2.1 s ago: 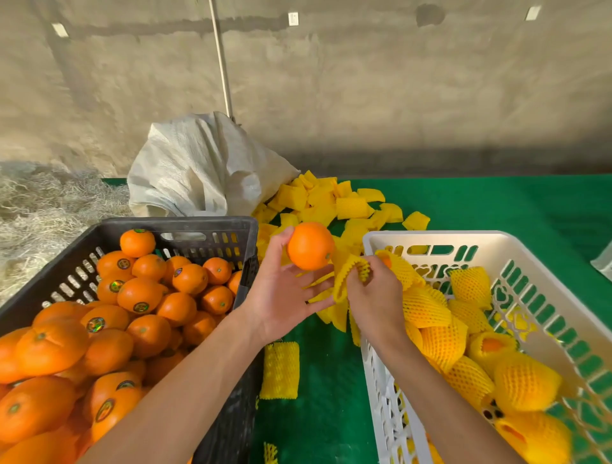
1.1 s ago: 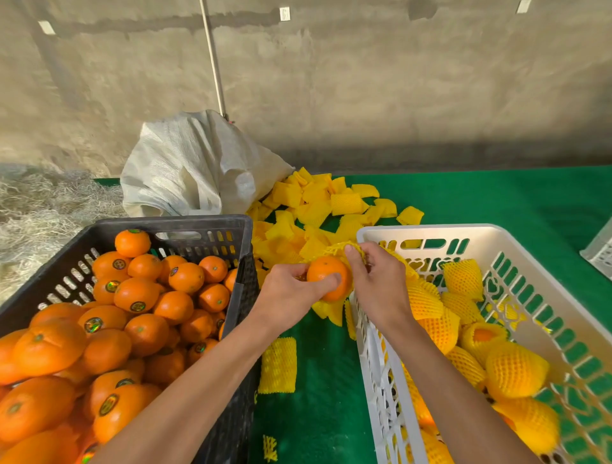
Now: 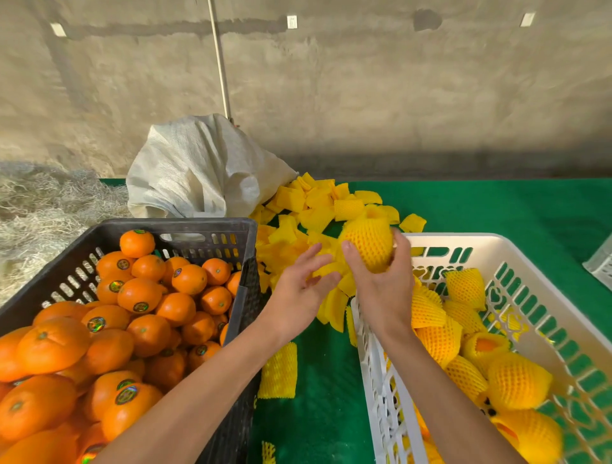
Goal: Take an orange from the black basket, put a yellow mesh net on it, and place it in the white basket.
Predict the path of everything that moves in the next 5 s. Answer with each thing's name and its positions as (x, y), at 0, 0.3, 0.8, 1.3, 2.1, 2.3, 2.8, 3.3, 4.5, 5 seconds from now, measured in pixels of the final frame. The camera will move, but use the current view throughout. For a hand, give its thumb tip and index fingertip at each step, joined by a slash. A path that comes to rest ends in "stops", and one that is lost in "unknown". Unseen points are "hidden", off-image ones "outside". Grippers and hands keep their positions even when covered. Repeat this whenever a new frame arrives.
orange: (367, 245) (409, 275) (488, 331) stops
yellow mesh net: (367, 243) (407, 272) (480, 326) stops
orange: (189, 279) (189, 279) (185, 275) (275, 231) (289, 245) (304, 248) (330, 269) (309, 265) stops
yellow mesh net: hidden hidden hidden (319, 298) (319, 260) (328, 272) (324, 296) (327, 275) (311, 256) (309, 254)
left hand: (337, 275)/(344, 258) (260, 238)/(267, 227) (195, 290)/(188, 259) (292, 239)/(264, 206) (290, 237)/(295, 244) (298, 236)/(310, 249) (319, 250)/(328, 259) (313, 251)/(310, 261) (316, 247)/(302, 242) (322, 268)/(293, 245)
right hand: (350, 242)/(385, 228) (382, 256)/(416, 228) (342, 291)/(349, 275) (316, 305)/(309, 288) (327, 255)/(323, 242) (324, 262)/(335, 248) (325, 283)/(327, 281) (334, 260)/(338, 253) (322, 267)/(328, 254) (328, 266)/(323, 254)

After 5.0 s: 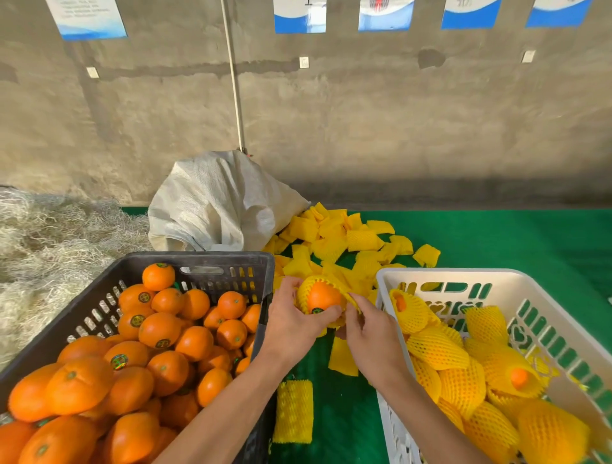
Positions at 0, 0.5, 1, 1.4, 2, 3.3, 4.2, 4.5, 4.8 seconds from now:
orange: (325, 299) (325, 298) (397, 312) (463, 325) stops
yellow mesh net: (325, 289) (327, 292) (419, 280) (463, 325) stops
orange: hidden hidden hidden hidden (228, 287) (313, 313) (332, 315) (329, 320) (333, 329)
yellow mesh net: hidden hidden hidden hidden hidden (339, 309) (340, 341) (344, 335) (353, 317)
left hand: (342, 307)/(311, 282) (328, 316)/(328, 272) (291, 274)/(293, 260) (240, 299)/(241, 286) (239, 294)/(219, 266) (309, 291)/(310, 297) (333, 303)/(330, 306) (341, 316)/(326, 329) (347, 343)/(325, 348)
right hand: (347, 304)/(341, 292) (323, 313)/(343, 274) (400, 295)/(414, 267) (350, 355)/(345, 344) (317, 342)/(299, 308) (340, 309)/(336, 301) (337, 330)/(338, 332) (351, 312)/(349, 329) (348, 309)/(349, 312)

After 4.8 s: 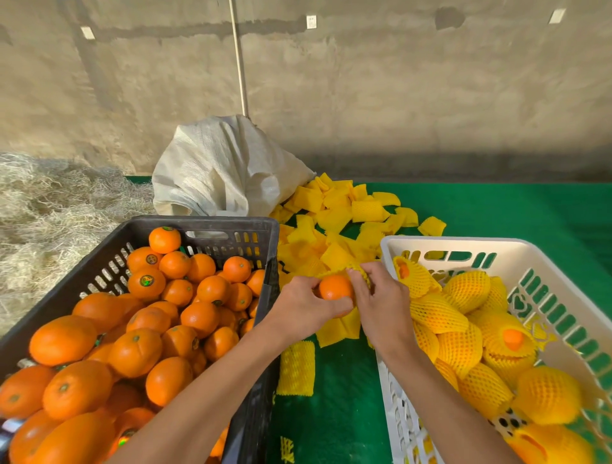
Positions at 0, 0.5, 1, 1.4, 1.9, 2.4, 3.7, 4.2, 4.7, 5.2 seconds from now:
orange: (336, 290) (312, 272) (331, 272) (339, 262) (330, 271) (328, 275) (425, 249) (467, 306) stops
yellow mesh net: (356, 279) (324, 270) (338, 261) (341, 253) (334, 260) (332, 266) (424, 247) (468, 298) stops
orange: hidden hidden hidden hidden hidden hidden hidden hidden (275, 237) (310, 273)
left hand: (350, 303)/(327, 307) (324, 259)/(316, 281) (345, 269)/(332, 274) (345, 269)/(341, 258) (343, 272)/(323, 256) (345, 285)/(326, 249) (303, 243)/(296, 224) (231, 305)/(218, 273) (295, 244)/(264, 221) (321, 283)/(300, 250)
right hand: (351, 271)/(353, 275) (340, 280)/(345, 274) (352, 275)/(352, 264) (356, 272)/(357, 276) (353, 274)/(353, 274) (341, 271)/(346, 258) (407, 266)/(440, 231) (334, 324)/(333, 314) (356, 337)/(342, 321) (325, 334)/(322, 322)

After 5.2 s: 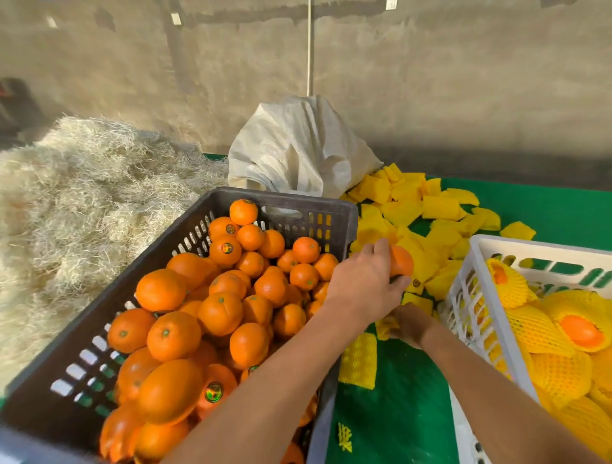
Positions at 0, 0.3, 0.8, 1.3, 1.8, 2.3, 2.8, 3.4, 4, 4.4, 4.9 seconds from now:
orange: (395, 262) (430, 241) (485, 270) (467, 271) (438, 269) (441, 273) (443, 262) (437, 253) (601, 266) outside outside
yellow mesh net: (387, 325) (392, 306) (448, 296) (469, 285) (442, 264) (441, 261) (443, 249) (436, 246) (596, 262) outside outside
left hand: (408, 275)/(386, 236) (436, 263)/(411, 219) (454, 263)/(447, 265) (447, 268)/(434, 273) (430, 264)/(382, 243) (439, 274)/(416, 260) (429, 259)/(408, 241) (422, 262)/(389, 231) (433, 276)/(426, 249) (332, 234)/(322, 234) (310, 261)/(296, 235)
right hand: (389, 330)/(386, 316) (388, 278)/(394, 280) (427, 276)/(434, 263) (461, 262)/(455, 262) (437, 272)/(437, 264) (441, 281)/(438, 260) (429, 279)/(440, 258) (437, 274)/(436, 253) (516, 267)/(575, 240) (423, 308)/(416, 287) (439, 348)/(425, 329)

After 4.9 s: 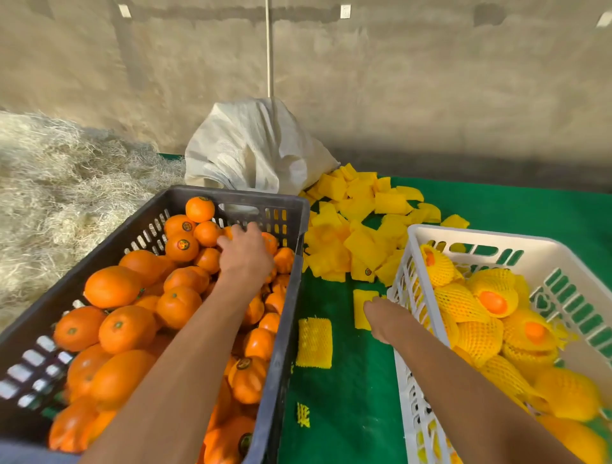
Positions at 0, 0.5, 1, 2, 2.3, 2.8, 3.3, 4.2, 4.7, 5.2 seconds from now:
orange: (234, 237) (338, 237) (342, 237) (377, 257) (371, 257) (367, 270) (347, 237) (345, 244) (353, 254) (349, 246)
yellow mesh net: (364, 309) (364, 306) (363, 301) (365, 282) (378, 283) (384, 283) (369, 227) (361, 233) (363, 241) (360, 233)
left hand: (266, 252)/(251, 229) (351, 245)/(330, 218) (353, 244)/(329, 208) (367, 236)/(377, 251) (367, 234)/(366, 241) (391, 263)/(371, 263) (371, 232)/(345, 219) (369, 245)/(337, 223) (374, 247)/(354, 231) (372, 249)/(338, 229)
right hand: (385, 325)/(374, 310) (371, 323)/(365, 313) (361, 313)/(362, 310) (360, 266)/(370, 275) (373, 270)/(372, 264) (388, 246)/(382, 264) (378, 245)/(379, 242) (380, 252)/(376, 235) (378, 256)/(379, 229) (384, 250)/(385, 236)

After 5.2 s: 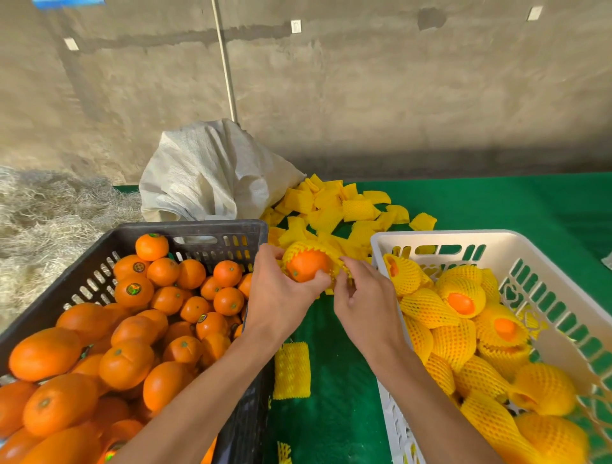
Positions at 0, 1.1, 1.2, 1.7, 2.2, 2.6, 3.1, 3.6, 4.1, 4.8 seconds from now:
orange: (309, 267) (301, 260) (309, 260) (414, 323) (554, 408) hidden hidden hidden hidden hidden
yellow mesh net: (313, 256) (301, 251) (311, 253) (420, 252) (554, 408) hidden hidden hidden hidden hidden
orange: hidden hidden hidden hidden hidden hidden (223, 300) (264, 237) (260, 233) (334, 271)
yellow mesh net: hidden hidden hidden hidden hidden hidden hidden (329, 261) (314, 253) (371, 297)
left hand: (327, 272)/(291, 253) (311, 254)/(281, 228) (320, 257)/(295, 226) (341, 285)/(331, 251) (230, 301)/(227, 283) (223, 324)/(212, 305) (227, 312)/(216, 307) (238, 233)/(243, 227) (275, 236)/(250, 221) (334, 262)/(346, 282)
right hand: (341, 270)/(341, 254) (324, 273)/(327, 248) (328, 271)/(333, 239) (392, 259)/(412, 221) (347, 298)/(341, 280) (347, 304)/(347, 294) (338, 299)/(337, 285) (342, 274)/(342, 257) (314, 250)/(324, 275) (370, 290)/(367, 273)

